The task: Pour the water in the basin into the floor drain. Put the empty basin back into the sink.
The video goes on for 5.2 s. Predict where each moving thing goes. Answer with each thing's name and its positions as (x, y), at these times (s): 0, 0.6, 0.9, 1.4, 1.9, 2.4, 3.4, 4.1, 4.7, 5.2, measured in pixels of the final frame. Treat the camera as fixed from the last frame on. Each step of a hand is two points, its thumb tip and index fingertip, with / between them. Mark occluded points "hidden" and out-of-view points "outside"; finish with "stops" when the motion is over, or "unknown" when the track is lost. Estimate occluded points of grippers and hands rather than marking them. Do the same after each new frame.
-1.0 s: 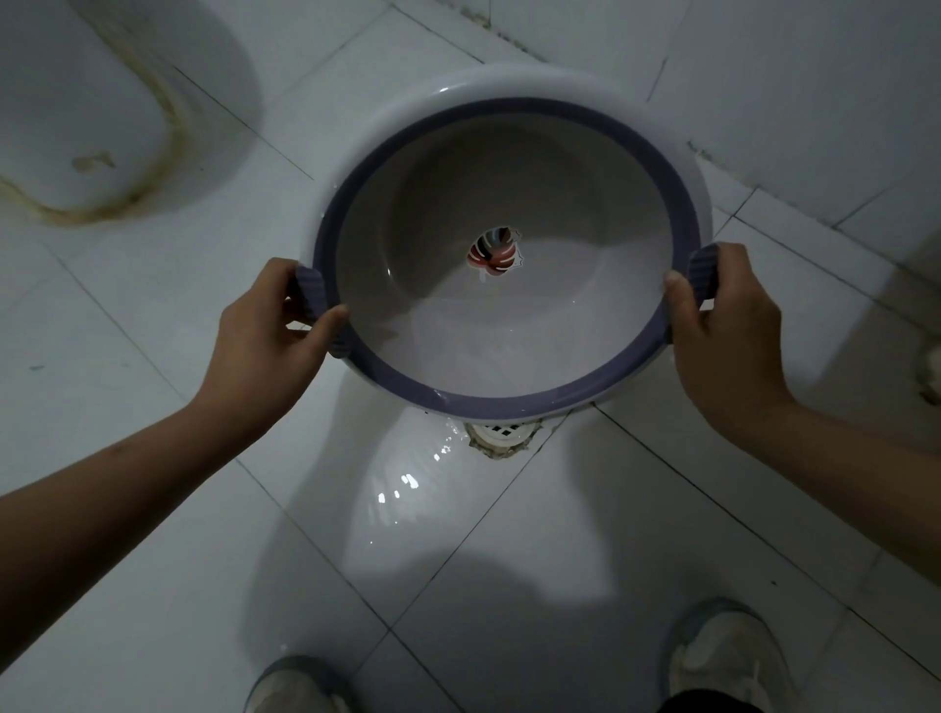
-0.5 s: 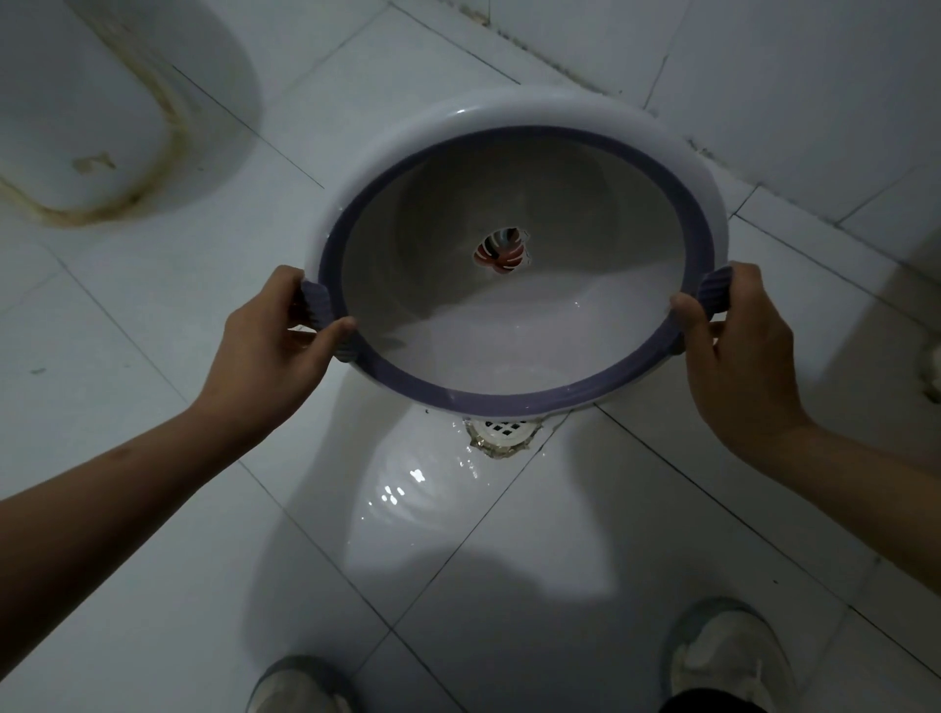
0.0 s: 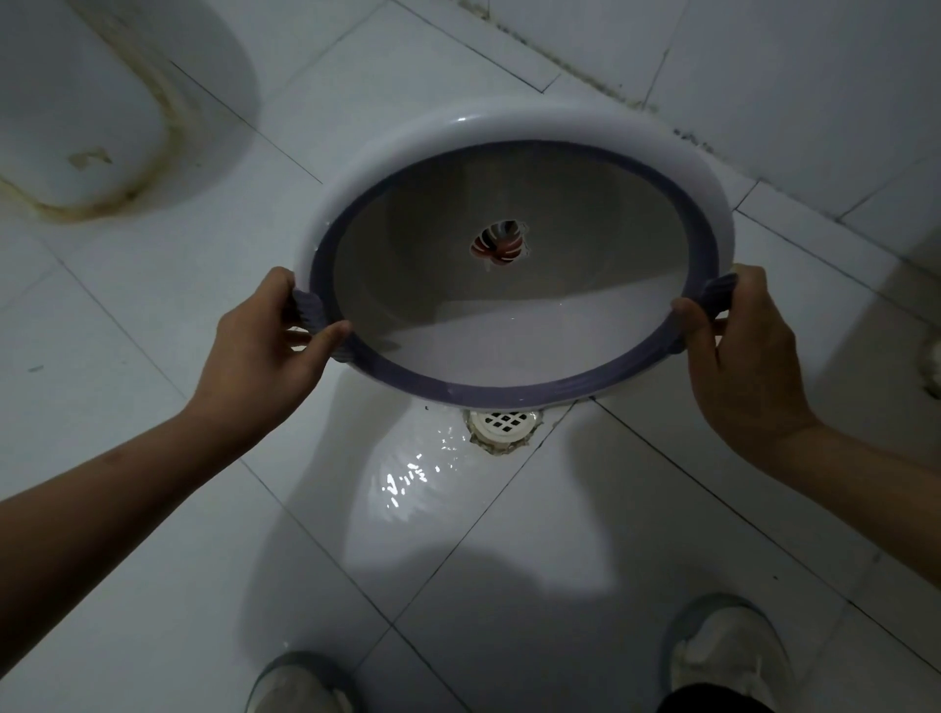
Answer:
white plastic basin with purple rim: (515, 253) (520, 255) (533, 245) (541, 250) (491, 331) (484, 265) hidden hidden hidden hidden
left hand: (346, 323)/(307, 315) (348, 343)/(336, 301) (348, 353)/(344, 316) (365, 335)/(353, 307) (343, 255)/(340, 281) (291, 198)/(296, 229) unknown
right hand: (681, 297)/(697, 295) (691, 316)/(714, 308) (720, 309)/(733, 297) (719, 307)/(731, 303) (636, 259)/(633, 297) (676, 171)/(676, 237) unknown

